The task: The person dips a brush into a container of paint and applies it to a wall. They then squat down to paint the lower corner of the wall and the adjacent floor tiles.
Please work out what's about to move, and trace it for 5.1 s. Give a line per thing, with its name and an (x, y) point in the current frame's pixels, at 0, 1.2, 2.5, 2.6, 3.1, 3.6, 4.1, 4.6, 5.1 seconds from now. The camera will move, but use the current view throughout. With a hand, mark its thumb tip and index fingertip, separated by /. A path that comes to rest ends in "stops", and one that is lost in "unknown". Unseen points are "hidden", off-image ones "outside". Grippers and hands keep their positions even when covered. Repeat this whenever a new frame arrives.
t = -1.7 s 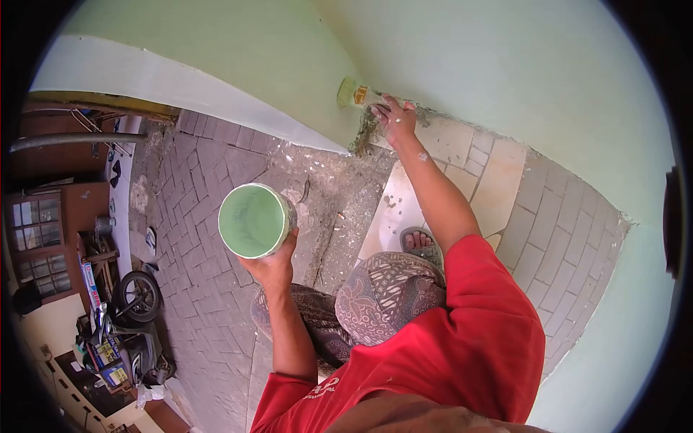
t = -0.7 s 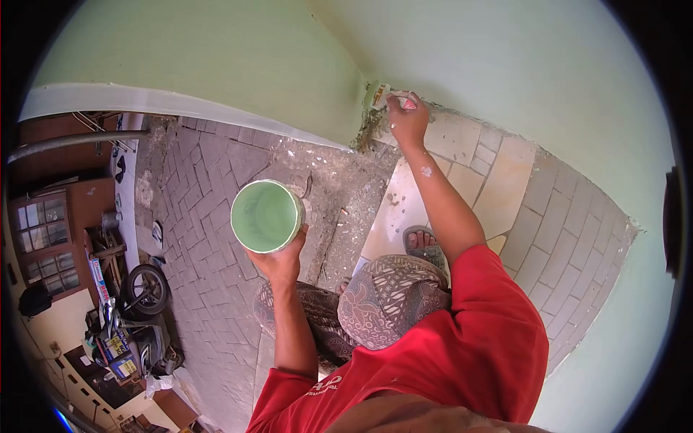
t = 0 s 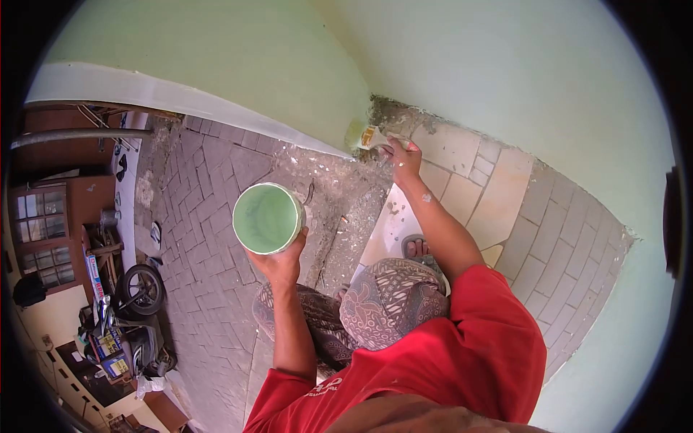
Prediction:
blue and white paint tub: (269, 219) (281, 201) (270, 243) (271, 244) (292, 248) (286, 242) (283, 244) (274, 253) (276, 240)
paintbrush with red-tipped handle: (375, 139) (424, 108) (286, 271) (286, 273) (308, 266) (305, 265) (303, 260) (288, 261) (283, 260)
left hand: (306, 229)/(266, 207) (300, 226)/(235, 190) (299, 253)/(225, 226) (297, 251)/(225, 225) (312, 256)/(248, 222) (308, 253)/(242, 220) (306, 254)/(240, 219) (302, 257)/(233, 229) (304, 248)/(239, 215)
right hand: (390, 136)/(389, 135) (443, 131)/(459, 118) (281, 273)/(283, 260) (281, 274)/(282, 262) (296, 266)/(305, 249) (296, 270)/(303, 251) (294, 264)/(301, 245) (283, 259)/(290, 245) (278, 257)/(287, 246)

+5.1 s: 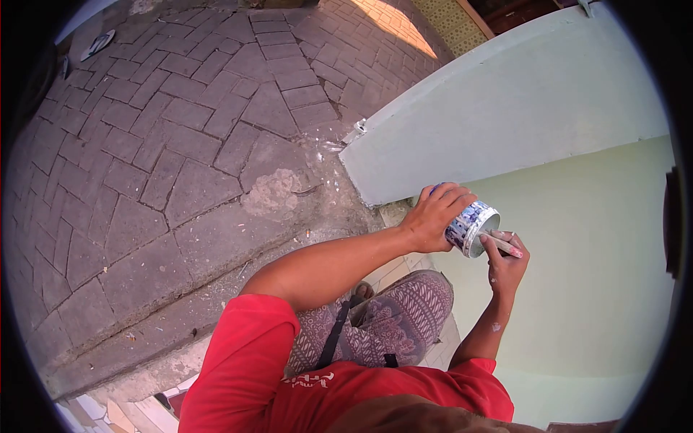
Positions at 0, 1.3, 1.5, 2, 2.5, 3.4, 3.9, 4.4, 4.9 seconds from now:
blue and white paint tub: (472, 227) (432, 222) (425, 230) (424, 233) (420, 235) (437, 236) (461, 233) (474, 256) (470, 269)
paintbrush with red-tipped handle: (496, 241) (449, 239) (442, 245) (444, 247) (440, 248) (449, 252) (473, 258) (484, 282) (483, 293)
left hand: (449, 241)/(474, 198) (419, 239)/(435, 203) (413, 245)/(429, 214) (414, 248)/(427, 219) (411, 249)/(425, 221) (425, 244)/(443, 220) (452, 246)/(467, 221) (463, 262)/(482, 248) (458, 274)/(477, 261)
right hand: (484, 237)/(492, 237) (451, 249)/(457, 244) (449, 250)/(447, 252) (445, 253)/(444, 249) (447, 251)/(442, 252) (455, 265)/(451, 261) (474, 270)/(471, 267) (481, 294)/(480, 292) (479, 304)/(471, 307)

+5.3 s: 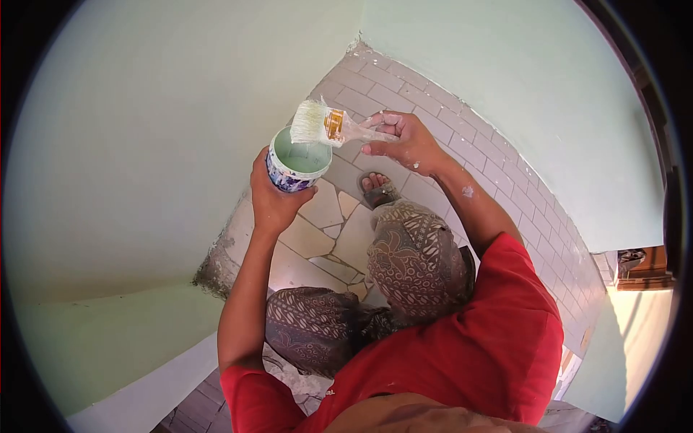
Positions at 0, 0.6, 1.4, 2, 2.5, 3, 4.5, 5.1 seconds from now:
blue and white paint tub: (298, 160) (338, 78) (342, 27) (364, 22) (363, 37) (363, 47) (360, 47) (358, 49)
paintbrush with red-tipped handle: (343, 128) (371, 61) (389, 1) (384, 30) (368, 43) (361, 41) (360, 48) (356, 50)
left hand: (315, 189)/(281, 147) (354, 95)/(326, 68) (357, 40)/(329, 22) (377, 34)/(351, 14) (382, 47)/(355, 34) (383, 61)/(361, 48) (381, 61)/(360, 49) (379, 63)/(357, 52)
right hand: (363, 148)/(360, 133) (389, 69)/(380, 70) (399, 6)/(389, 9) (391, 34)/(387, 37) (370, 47)/(370, 51) (366, 46)/(366, 49) (363, 53)/(363, 56) (359, 56)/(357, 60)

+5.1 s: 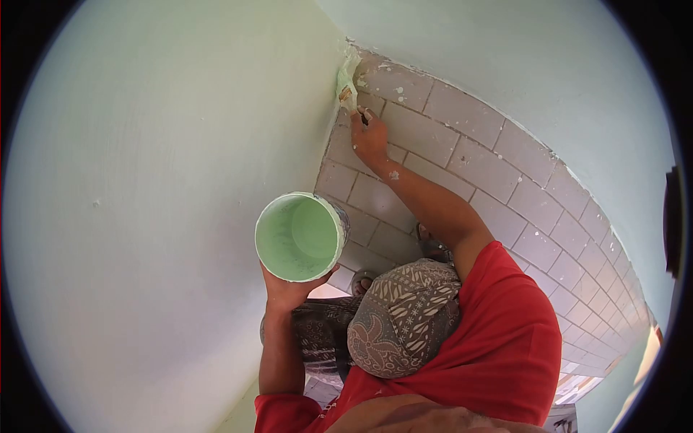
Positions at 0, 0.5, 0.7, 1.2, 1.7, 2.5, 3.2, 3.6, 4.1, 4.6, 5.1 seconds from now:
blue and white paint tub: (301, 236) (301, 236) (301, 237) (300, 237) (299, 237) (297, 238) (293, 241) stops
paintbrush with red-tipped handle: (349, 94) (357, 90) (350, 96) (362, 92) (351, 85) (355, 91) (359, 87) (360, 90) (362, 87) (380, 83) (366, 92)
right hand: (355, 112)/(358, 108) (359, 105)/(359, 108) (356, 108)/(358, 108) (362, 111)/(360, 115) (355, 97)/(355, 98) (358, 109)/(362, 111) (364, 100)/(367, 102) (369, 103)/(368, 106) (368, 101)/(368, 105) (383, 98)/(390, 90) (372, 108)/(376, 102)

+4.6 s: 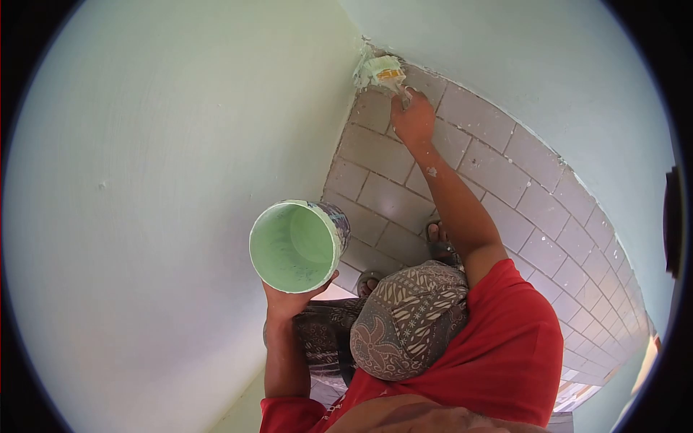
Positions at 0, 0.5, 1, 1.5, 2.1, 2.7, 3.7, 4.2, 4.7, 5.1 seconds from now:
paintbrush with red-tipped handle: (392, 79) (378, 87) (379, 82) (386, 84) (375, 67) (377, 68) (381, 69) stops
right hand: (395, 95)/(402, 86) (383, 104)/(388, 98) (385, 97)/(390, 91) (385, 98)/(390, 91) (379, 78)/(381, 76) (384, 81)/(382, 85) (384, 82)/(382, 85) (384, 82)/(379, 86) (385, 87)/(389, 85) (389, 85)/(398, 83)

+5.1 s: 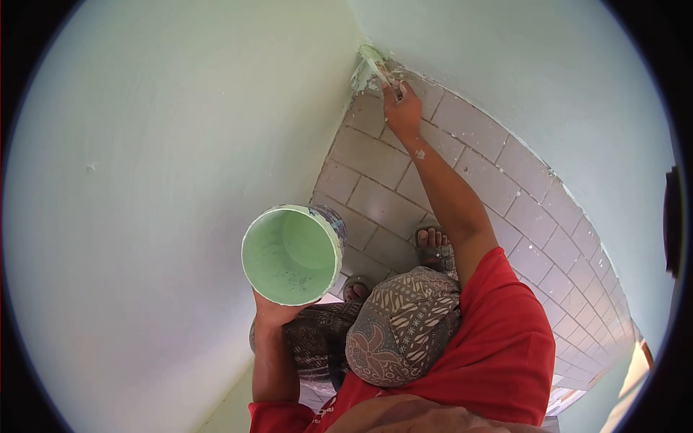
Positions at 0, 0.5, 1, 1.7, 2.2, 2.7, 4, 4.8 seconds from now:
paintbrush with red-tipped handle: (382, 71) (398, 74) (402, 78) (413, 79) (438, 94) (431, 95) (381, 76) (384, 71)
left hand: (322, 292)/(293, 252) (323, 290)/(286, 240) (321, 291)/(282, 238) (319, 285)/(296, 254) (316, 288)/(295, 261) (317, 290)/(295, 262) (317, 289)/(298, 263) (326, 285)/(308, 258)
right hand: (387, 88)/(396, 87) (399, 83)/(406, 83) (404, 90)/(412, 91) (412, 94)/(420, 92) (433, 108)/(441, 108) (433, 114)/(439, 114) (396, 75)/(392, 76) (398, 75)/(392, 75)

